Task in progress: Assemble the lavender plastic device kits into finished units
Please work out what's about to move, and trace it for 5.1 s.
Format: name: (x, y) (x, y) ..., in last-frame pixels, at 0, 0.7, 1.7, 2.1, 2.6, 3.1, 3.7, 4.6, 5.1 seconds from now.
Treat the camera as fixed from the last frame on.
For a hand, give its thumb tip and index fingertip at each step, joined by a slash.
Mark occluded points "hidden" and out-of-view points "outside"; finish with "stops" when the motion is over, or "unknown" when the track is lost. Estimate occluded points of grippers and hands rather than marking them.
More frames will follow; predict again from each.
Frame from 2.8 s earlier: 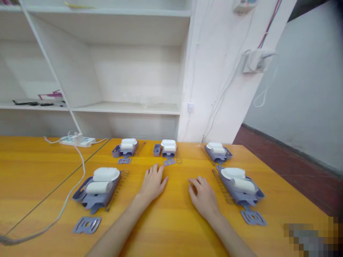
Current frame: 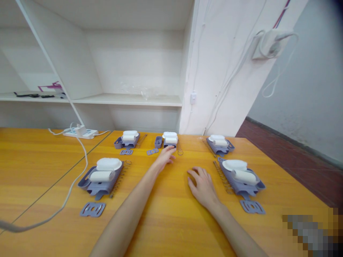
white cylindrical roller: (171, 141) (171, 141) (174, 146) (180, 165) (182, 163) (185, 159) (192, 160) stops
lavender plastic device body: (170, 144) (170, 144) (170, 144) (170, 144) (170, 144) (170, 143) (168, 152) (168, 157) (169, 157)
white oval brush piece: (170, 136) (170, 136) (170, 136) (170, 136) (170, 136) (169, 135) (168, 144) (167, 152) (166, 151)
left hand: (176, 149)/(175, 148) (174, 149)/(171, 143) (173, 149)/(171, 148) (178, 167)/(175, 166) (173, 159)/(174, 154) (174, 162)/(173, 153) (174, 173)/(173, 163) (169, 166)/(164, 146) (170, 166)/(167, 147)
right hand: (191, 178)/(188, 172) (192, 178)/(188, 172) (191, 178)/(188, 172) (191, 176)/(189, 165) (188, 176)/(184, 164) (187, 172)/(184, 161) (192, 171)/(191, 161) (193, 165)/(194, 159) (193, 162)/(193, 156)

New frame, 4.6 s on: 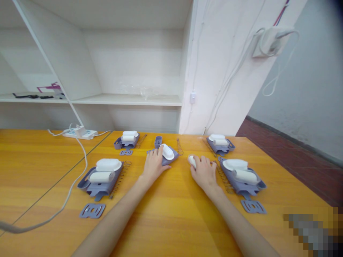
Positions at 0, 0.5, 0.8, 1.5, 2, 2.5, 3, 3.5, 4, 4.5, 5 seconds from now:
white cylindrical roller: (192, 161) (192, 160) (193, 160) (194, 158) (196, 156) (182, 161) (182, 161) (184, 158) (182, 161) stops
left hand: (169, 167)/(164, 147) (170, 166)/(167, 147) (173, 167)/(168, 149) (172, 165)/(167, 149) (172, 166)/(167, 150) (172, 166)/(168, 150) (169, 167)/(166, 150) (170, 169)/(168, 151) (172, 171)/(167, 151) stops
right hand: (194, 165)/(194, 159) (193, 162)/(193, 156) (194, 159)/(195, 154) (192, 157)/(195, 155) (193, 153)/(196, 155) (180, 165)/(178, 165) (184, 165)/(182, 154) (184, 159)/(186, 151) (183, 158)/(184, 155) (182, 158)/(183, 156) (180, 158)/(180, 155)

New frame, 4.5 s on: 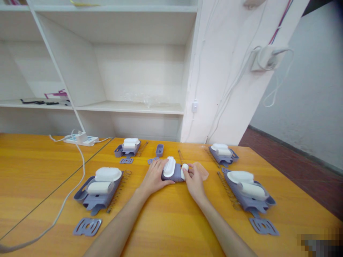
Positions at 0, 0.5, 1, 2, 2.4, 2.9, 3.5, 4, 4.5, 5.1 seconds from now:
translucent plastic cover: (201, 171) (201, 171) (201, 171) (201, 171) (201, 171) (201, 171) (201, 171) (200, 170) (202, 169) (190, 178)
left hand: (174, 183)/(171, 160) (175, 184)/(172, 161) (175, 183)/(171, 160) (175, 183)/(172, 161) (174, 181)/(171, 159) (175, 182)/(171, 161) (174, 182)/(170, 160) (175, 181)/(170, 160) (173, 176)/(169, 161) (175, 180)/(169, 160)
right hand: (185, 168)/(186, 166) (183, 169)/(182, 165) (178, 181)/(181, 167) (178, 181)/(180, 165) (179, 179)/(180, 164) (178, 178)/(179, 166) (189, 172)/(189, 172) (200, 176)/(206, 165) (203, 169)/(212, 163) (193, 170)/(194, 169)

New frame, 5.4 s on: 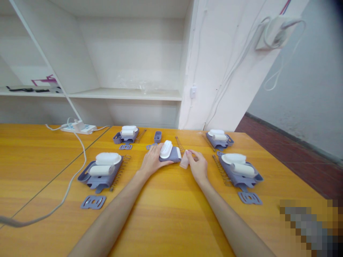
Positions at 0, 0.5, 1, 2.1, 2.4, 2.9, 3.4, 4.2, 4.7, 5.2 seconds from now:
translucent plastic cover: (185, 160) (183, 160) (180, 155) (181, 153) (181, 153) (180, 155) stops
left hand: (172, 162)/(165, 144) (172, 163)/(166, 144) (171, 161)/(164, 143) (172, 162)/(164, 143) (172, 163)/(165, 144) (171, 163)/(164, 144) (171, 165)/(165, 146) (162, 156)/(165, 147) (159, 155)/(164, 147) (158, 152)/(163, 146)
right hand: (188, 152)/(188, 150) (187, 153)/(188, 157) (181, 156)/(184, 157) (182, 157)/(183, 149) (182, 158)/(183, 149) (177, 163)/(181, 149) (176, 165)/(179, 152) stops

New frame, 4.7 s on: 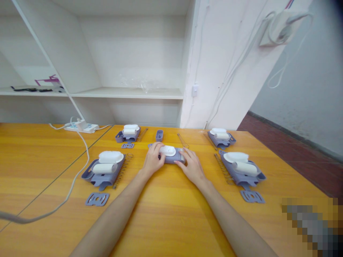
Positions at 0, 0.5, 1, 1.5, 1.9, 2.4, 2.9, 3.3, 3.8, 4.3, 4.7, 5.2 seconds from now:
left hand: (161, 153)/(166, 146) (160, 151)/(164, 145) (166, 152)/(167, 146) (167, 152)/(167, 145) (168, 154)/(168, 147) (169, 155)/(168, 147) (166, 152)/(165, 144) stops

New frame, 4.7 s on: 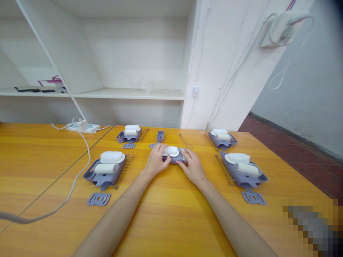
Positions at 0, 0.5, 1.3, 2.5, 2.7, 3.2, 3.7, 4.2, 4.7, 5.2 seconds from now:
left hand: (169, 155)/(169, 148) (167, 154)/(168, 147) (168, 154)/(169, 148) (172, 159)/(165, 146) (171, 159)/(165, 148) (171, 159)/(164, 149) (172, 159)/(164, 149) (163, 148)/(162, 150) (161, 148)/(160, 153) (161, 148)/(160, 152)
right hand: (178, 161)/(180, 152) (178, 161)/(180, 152) (178, 163)/(180, 153) (180, 161)/(182, 150) (180, 161)/(182, 150) (181, 161)/(182, 150) (181, 161)/(183, 149) (182, 159)/(183, 149) (192, 152)/(189, 151) (192, 152)/(189, 151)

